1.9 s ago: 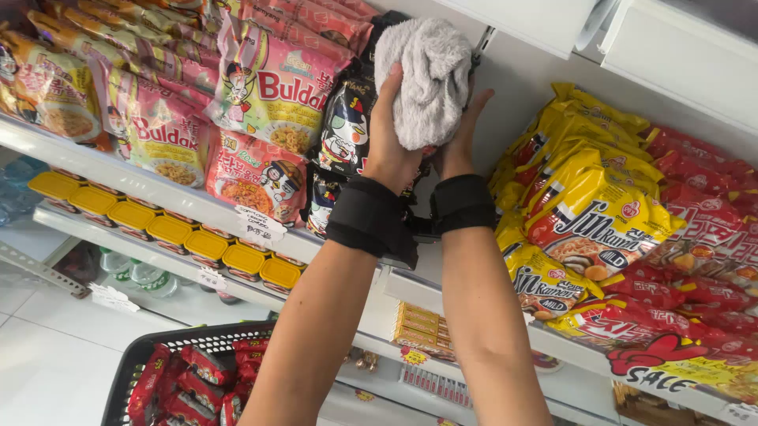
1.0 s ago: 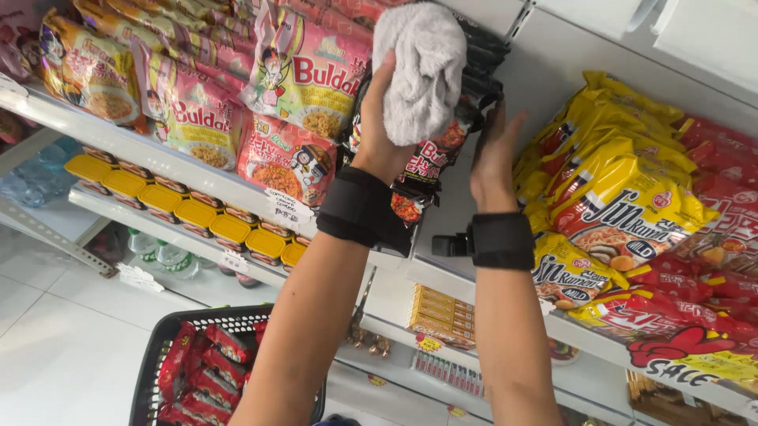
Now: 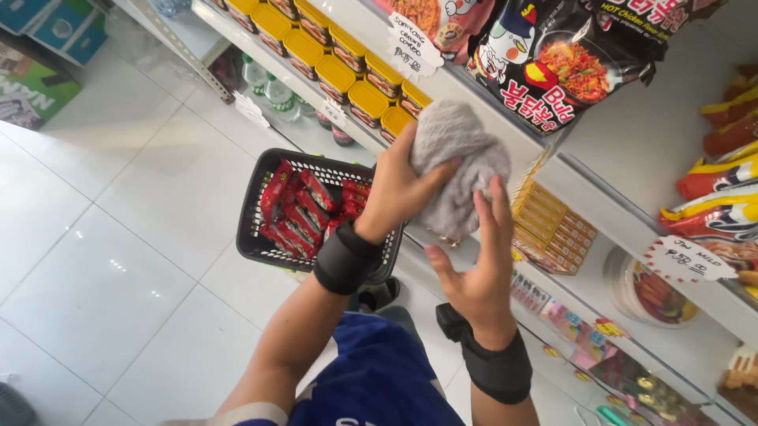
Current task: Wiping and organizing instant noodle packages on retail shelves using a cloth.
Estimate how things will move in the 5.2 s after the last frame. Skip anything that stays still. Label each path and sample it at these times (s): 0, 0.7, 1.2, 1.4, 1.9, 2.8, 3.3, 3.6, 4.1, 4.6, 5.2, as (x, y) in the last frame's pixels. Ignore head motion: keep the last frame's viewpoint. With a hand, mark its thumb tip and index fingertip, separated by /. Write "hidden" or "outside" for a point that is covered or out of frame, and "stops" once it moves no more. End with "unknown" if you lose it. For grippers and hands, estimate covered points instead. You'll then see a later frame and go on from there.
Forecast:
light gray cloth: (457, 166) (413, 184) (334, 146) (297, 121) (287, 131) (257, 154) (307, 171) (318, 180) (323, 179) (363, 174) (417, 159)
red Buldak noodle packet: (276, 192) (276, 192) (276, 192) (276, 192) (276, 192) (276, 192) (284, 185) (288, 181) (278, 169) (275, 176) (312, 129)
left hand: (456, 162)/(436, 129) (385, 200)/(387, 147) (300, 166)/(301, 113) (280, 139)/(268, 106) (269, 165)/(255, 146) (240, 174)/(271, 121) (301, 162)/(304, 161) (305, 196)/(301, 188) (285, 191)/(285, 179) (266, 163)/(287, 146) (297, 88)/(326, 96)
right hand: (430, 247)/(481, 193) (409, 222)/(447, 173) (346, 175)/(367, 142) (316, 176)/(368, 161) (227, 154)/(271, 118) (228, 179)/(300, 135) (303, 171)/(322, 159) (312, 181)/(329, 172) (318, 176)/(333, 167) (366, 178)/(375, 164) (407, 168)/(432, 151)

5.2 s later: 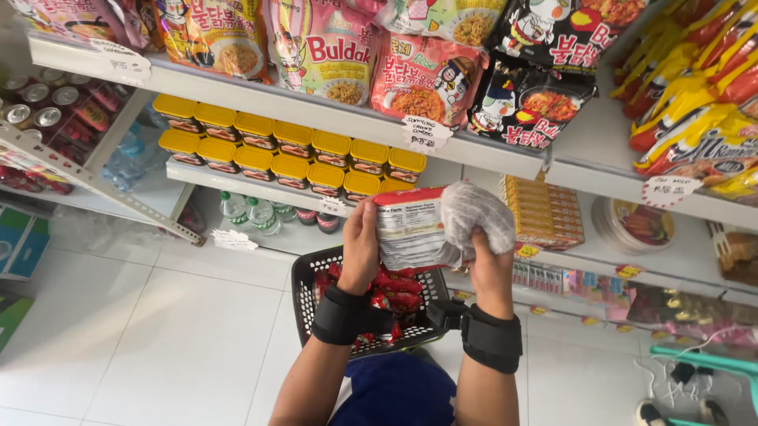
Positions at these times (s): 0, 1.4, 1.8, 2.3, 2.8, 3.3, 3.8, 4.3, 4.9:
light gray cloth: (476, 218) (468, 271) (481, 249) (515, 234) (523, 227) (454, 242) (463, 218) (489, 210) (460, 251)
red Buldak noodle packet: (415, 228) (477, 237) (451, 224) (475, 233) (481, 244) (470, 201) (440, 218) (465, 206) (463, 198)
left hand: (370, 205)/(389, 201) (431, 240)/(428, 236) (432, 233)/(430, 230) (438, 241)/(436, 231) (440, 232)/(436, 232) (420, 212)/(425, 212) (420, 222)/(422, 225) (444, 230)/(443, 229) (432, 193)/(433, 197)
right hand: (475, 227)/(483, 207) (479, 286)/(469, 233) (487, 259)/(485, 232) (523, 237)/(528, 214) (527, 233)/(536, 209) (433, 261)/(454, 237) (464, 216)/(484, 186) (465, 214)/(500, 182) (443, 265)/(473, 217)

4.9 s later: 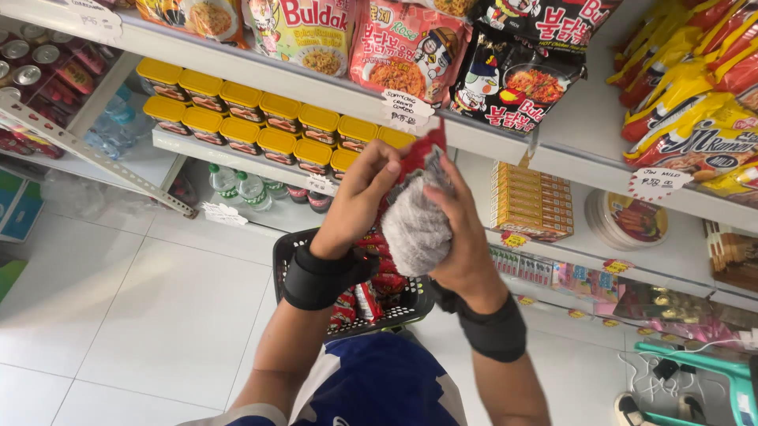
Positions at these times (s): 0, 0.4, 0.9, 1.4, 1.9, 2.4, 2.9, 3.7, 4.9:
light gray cloth: (417, 225) (391, 234) (461, 164) (502, 157) (402, 194) (476, 150) (463, 183) (483, 211) (451, 238)
red Buldak noodle packet: (417, 168) (427, 178) (407, 182) (429, 174) (411, 134) (418, 191) (393, 158) (415, 169) (395, 242)
left hand: (396, 164)/(397, 168) (405, 161)/(408, 165) (373, 144)/(376, 149) (410, 209)/(415, 147) (357, 153)/(398, 142) (388, 173)/(403, 168) (346, 149)/(372, 132) (343, 157)/(382, 146) (385, 161)/(399, 163)
right hand: (402, 240)/(429, 189) (396, 240)/(386, 205) (443, 177)/(465, 127) (500, 160)/(486, 131) (390, 223)/(395, 180) (469, 166)/(482, 122) (456, 201)/(457, 170) (485, 195)/(471, 175) (440, 242)/(442, 212)

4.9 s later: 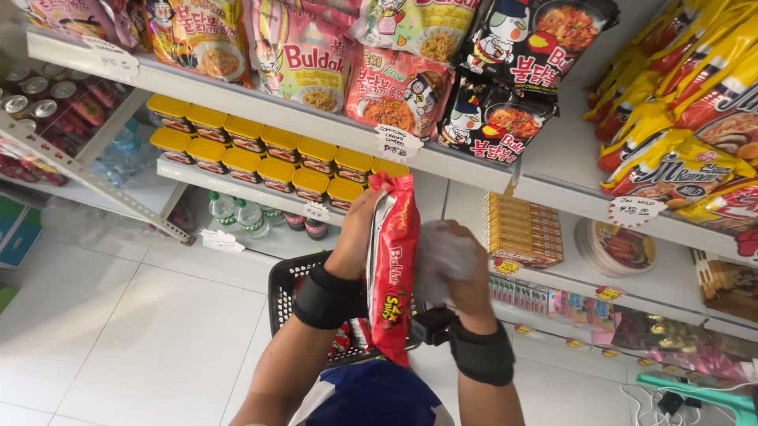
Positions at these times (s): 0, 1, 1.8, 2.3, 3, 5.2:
light gray cloth: (444, 260) (507, 222) (514, 262) (660, 187) (633, 108) (610, 29)
red Buldak noodle packet: (392, 266) (445, 209) (480, 216) (634, 150) (630, 79) (618, 35)
left hand: (382, 190)/(395, 192) (395, 212)/(402, 182) (431, 193)/(436, 198) (580, 171)/(565, 142) (603, 109)/(612, 58) (698, 5)/(654, 2)
right hand: (434, 265)/(435, 236) (513, 211)/(515, 196) (522, 262)/(523, 240) (666, 179)/(666, 168) (635, 109)/(650, 97) (647, 3)/(633, 10)

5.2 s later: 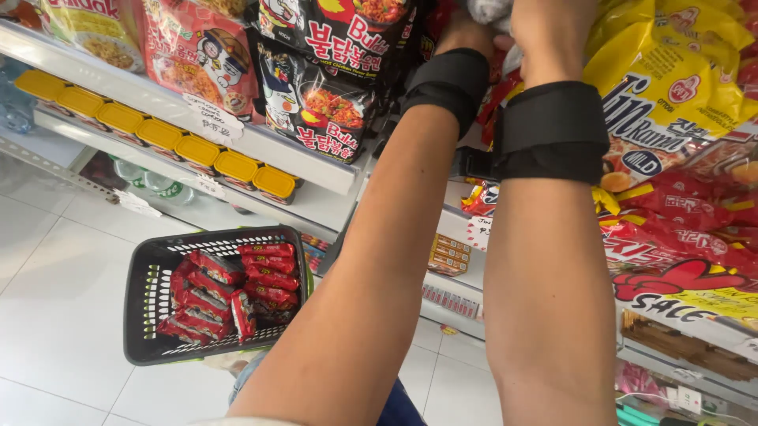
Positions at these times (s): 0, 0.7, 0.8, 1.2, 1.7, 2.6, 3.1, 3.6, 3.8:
light gray cloth: (489, 9) outside outside outside (430, 17) (146, 275) (66, 273) (55, 279) (110, 294)
red Buldak noodle packet: (441, 24) (450, 27) (453, 25) (463, 21) (420, 37) (200, 118) (200, 118) hidden hidden
left hand: outside (515, 51)/(519, 20) (518, 51)/(523, 25) (500, 58)/(499, 50) (514, 84)/(532, 16) (83, 314)/(43, 234) (96, 308)/(28, 242) outside (70, 300)/(79, 283)
right hand: outside outside outside outside (461, 45)/outside (215, 251)/(219, 213) (30, 322)/(100, 238) (77, 308)/(142, 251) (89, 318)/(142, 275)

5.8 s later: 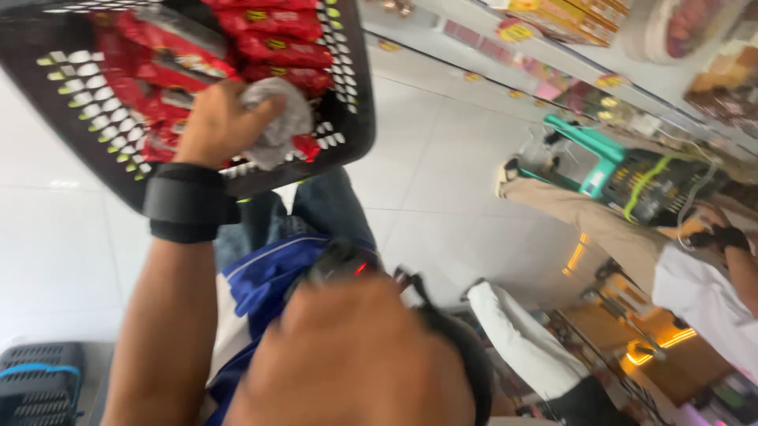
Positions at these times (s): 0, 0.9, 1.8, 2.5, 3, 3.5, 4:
light gray cloth: (277, 118) (254, 57) (243, 104) (316, 23) outside outside (296, 44)
left hand: (278, 100)/(250, 100) (236, 13)/(264, 28) (229, 1)/outside outside outside outside outside
right hand: outside/(297, 412) (274, 94)/(281, 34) (428, 51)/outside (243, 122)/outside (393, 30)/outside outside (300, 86)/outside

